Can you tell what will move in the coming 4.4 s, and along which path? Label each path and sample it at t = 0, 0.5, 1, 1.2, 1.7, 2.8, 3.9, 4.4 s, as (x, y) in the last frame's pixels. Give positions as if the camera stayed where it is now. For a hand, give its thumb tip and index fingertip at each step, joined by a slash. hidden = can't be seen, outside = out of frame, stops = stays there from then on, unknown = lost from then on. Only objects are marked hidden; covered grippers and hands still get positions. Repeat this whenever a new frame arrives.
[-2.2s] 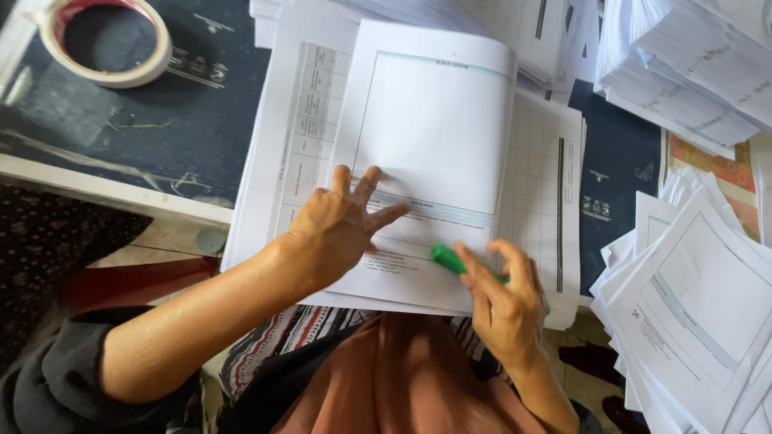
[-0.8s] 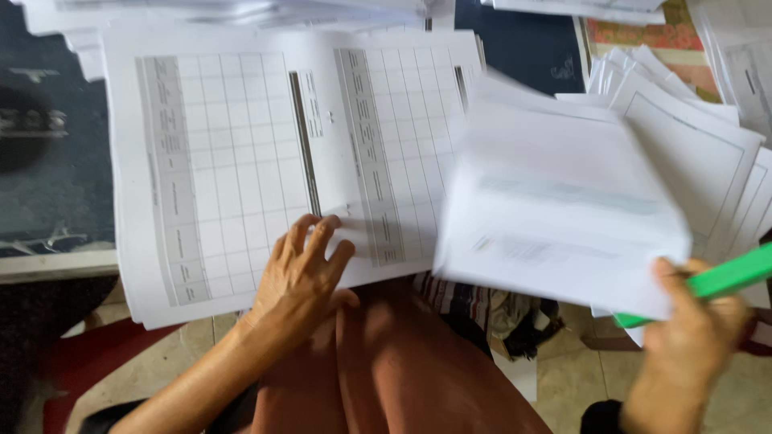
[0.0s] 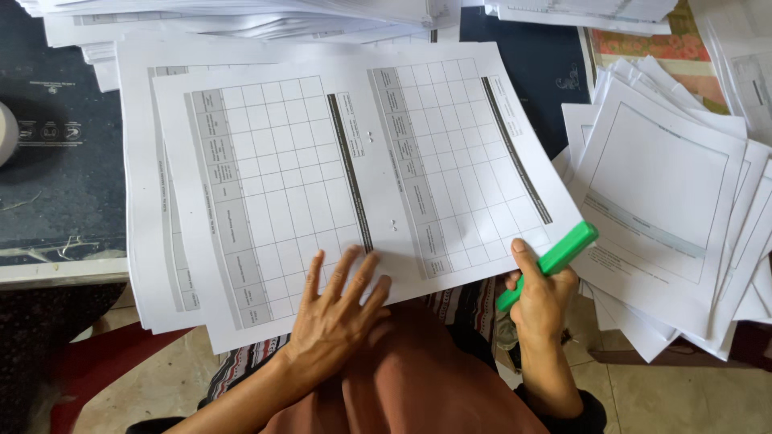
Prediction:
green marker-shaped tool: (549, 264) (371, 320) (368, 225) (364, 225) (351, 223) (464, 291) outside (548, 265)
printed white form sheet: (368, 187) (332, 163) (291, 150) (285, 155) (286, 156) (328, 183) (683, 215) (645, 230)
printed white form sheet: (147, 205) (147, 205) (147, 205) (147, 205) (147, 205) (147, 205) (367, 175) (413, 179)
left hand: (394, 319)/(385, 284) (315, 217)/(280, 140) (227, 222)/(215, 170) (225, 226)/(213, 174) (228, 227)/(247, 187) (333, 289)/(324, 205) (389, 286)/(387, 285) (429, 294)/(410, 272)
right hand: (519, 248)/(517, 257) (354, 304)/(359, 269) (346, 229)/(356, 177) (343, 232)/(352, 182) (333, 244)/(349, 186) (450, 309)/(453, 293) (737, 304)/(759, 303) (531, 232)/(532, 255)

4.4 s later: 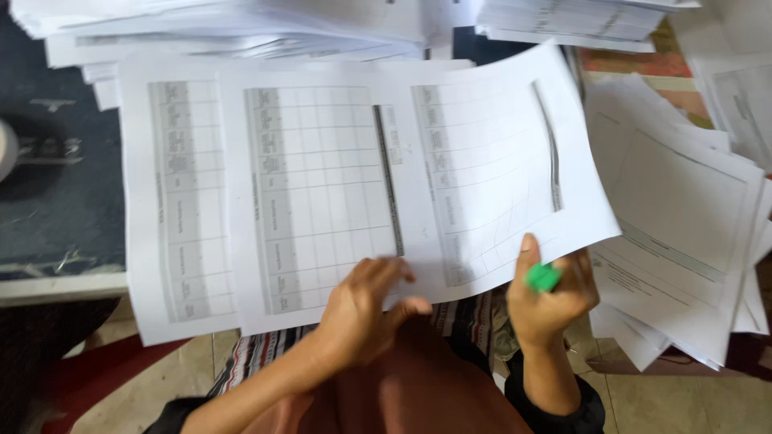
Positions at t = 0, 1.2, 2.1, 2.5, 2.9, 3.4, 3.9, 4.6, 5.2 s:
green marker-shaped tool: (544, 278) (485, 290) (411, 308) (407, 301) (395, 300) (404, 298) (399, 297) (399, 296) (421, 279)
printed white form sheet: (410, 193) (417, 161) (407, 175) (341, 152) (330, 157) (337, 164) (335, 173) (329, 176) (337, 185)
left hand: (426, 307)/(407, 284) (334, 240)/(313, 188) (277, 190)/(342, 192) (240, 274)/(237, 282) (229, 284)/(229, 286) (256, 282)/(228, 219) (252, 287)/(235, 228) (274, 264)/(238, 233) (288, 261)/(351, 214)
right hand: (526, 246)/(528, 268) (461, 269)/(459, 289) (414, 281)/(407, 276) (392, 290)/(422, 243) (427, 281)/(394, 250) (430, 276)/(395, 250) (431, 278)/(390, 251) (442, 284)/(389, 250) (402, 321)/(408, 240)

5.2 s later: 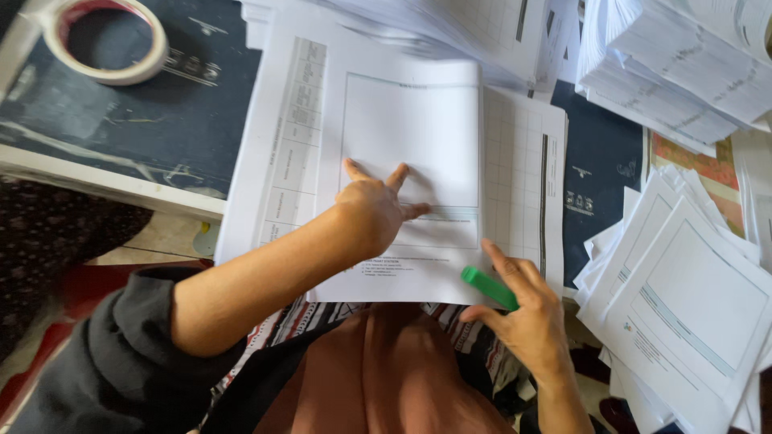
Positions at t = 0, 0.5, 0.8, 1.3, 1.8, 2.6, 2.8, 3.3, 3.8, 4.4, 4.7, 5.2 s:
green marker-shaped tool: (492, 289) (488, 83) (486, 229) (529, 304) outside (604, 340) (613, 324) (466, 314) (441, 255) (434, 255) (456, 323) (428, 317)
printed white form sheet: (404, 181) (390, 183) (389, 173) (378, 177) (706, 279) (687, 290) stops
printed white form sheet: (521, 187) (521, 187) (521, 187) (521, 187) (456, 191) (502, 219) (492, 211) (444, 167) (376, 171) (361, 166) (399, 160) (384, 162)
left hand: (364, 238)/(430, 212) (361, 234)/(427, 211) (377, 254)/(427, 207) (443, 321)/(459, 286) (451, 303)/(461, 225) (485, 323)/(494, 320) (465, 327)/(481, 296) (366, 217)/(374, 175) (304, 223)/(305, 171) (303, 222)/(277, 143) (318, 229)/(298, 157) (324, 219)/(289, 145)
right hand: (464, 322)/(487, 250) (480, 96)/(477, 66) (474, 229)/(467, 213) (514, 305)/(489, 303) outside (601, 335)/(572, 329) (583, 296)/(580, 308) (429, 303)/(465, 256) (417, 250)/(443, 209) (398, 284)/(441, 210) (454, 298)/(469, 267) (432, 293)/(416, 272)

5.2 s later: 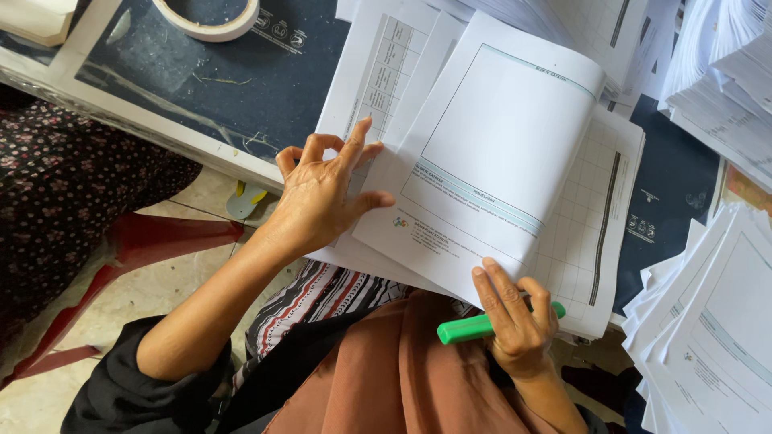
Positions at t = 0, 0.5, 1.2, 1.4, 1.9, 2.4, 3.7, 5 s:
green marker-shaped tool: (489, 324) (486, 328) (494, 289) (496, 294) (523, 339) (579, 349) (522, 259) (511, 250)
printed white form sheet: (482, 163) (469, 157) (488, 162) (473, 144) (553, 196) (566, 211) (474, 163) (465, 163)
left hand: (393, 208)/(370, 129) (380, 215)/(365, 126) (418, 205)/(414, 129) (511, 222)/(537, 153) (499, 263)/(505, 198) (512, 248)/(511, 207) (395, 163)/(412, 127) (387, 180)/(416, 149)
right hand: (497, 301)/(480, 276) (482, 300)/(470, 285) (531, 285)/(519, 273) (534, 292)/(512, 274) (556, 300)/(550, 295) (629, 311)/(643, 305) (499, 258)/(544, 216) (485, 252)/(523, 217)

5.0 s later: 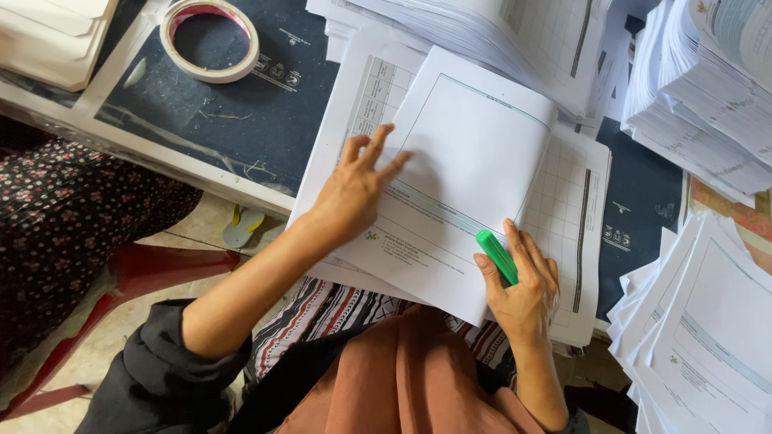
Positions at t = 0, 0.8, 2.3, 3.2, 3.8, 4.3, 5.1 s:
green marker-shaped tool: (498, 258) (562, 132) outside (647, 391) (631, 384) (682, 406) (563, 346)
printed white form sheet: (452, 181) (431, 185) (727, 356) stops
printed white form sheet: (569, 223) (569, 223) (516, 218) (575, 226) (560, 235) (668, 249) (603, 200)
left hand: (381, 198)/(407, 168) (425, 246)/(447, 190) (458, 328)/(478, 292) (501, 301)/(517, 304) (493, 339)/(494, 317) (605, 329)/(599, 323) (483, 240)/(502, 183)
right hand: (475, 261)/(508, 227) (550, 136)/(551, 112) outside (665, 374)/(623, 349) (644, 366)/(620, 388) (718, 423)/(642, 356) (526, 351)/(561, 289)

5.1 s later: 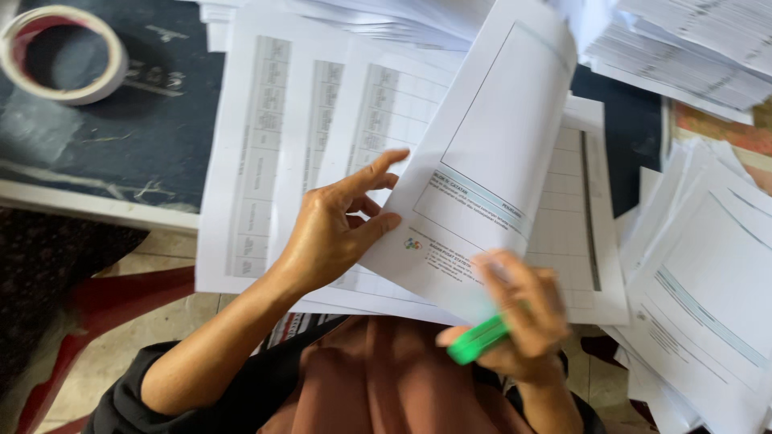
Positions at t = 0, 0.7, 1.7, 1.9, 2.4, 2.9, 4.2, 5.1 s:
green marker-shaped tool: (485, 336) (455, 267) (471, 272) (503, 168) (495, 287) (583, 330) (451, 340) (432, 257)
printed white form sheet: (476, 169) (408, 175) (413, 173) (410, 182) (410, 183) (477, 204) (693, 274) (693, 274)
printed white form sheet: (564, 205) (564, 205) (564, 205) (564, 205) (564, 205) (564, 205) (431, 152) (394, 168)
left hand: (395, 228)/(404, 159) (319, 266)/(329, 227) (359, 236)/(415, 209) (363, 238)/(408, 214) (357, 224)/(407, 206) (402, 275)/(427, 214) (361, 227)/(351, 155) (306, 237)/(309, 193)
right hand: (445, 347)/(481, 271) (429, 276)/(461, 229) (460, 269)/(454, 244) (495, 174)/(492, 150) (473, 294)/(474, 277) (551, 315)/(554, 319) (413, 326)/(451, 263) (413, 256)/(432, 215)

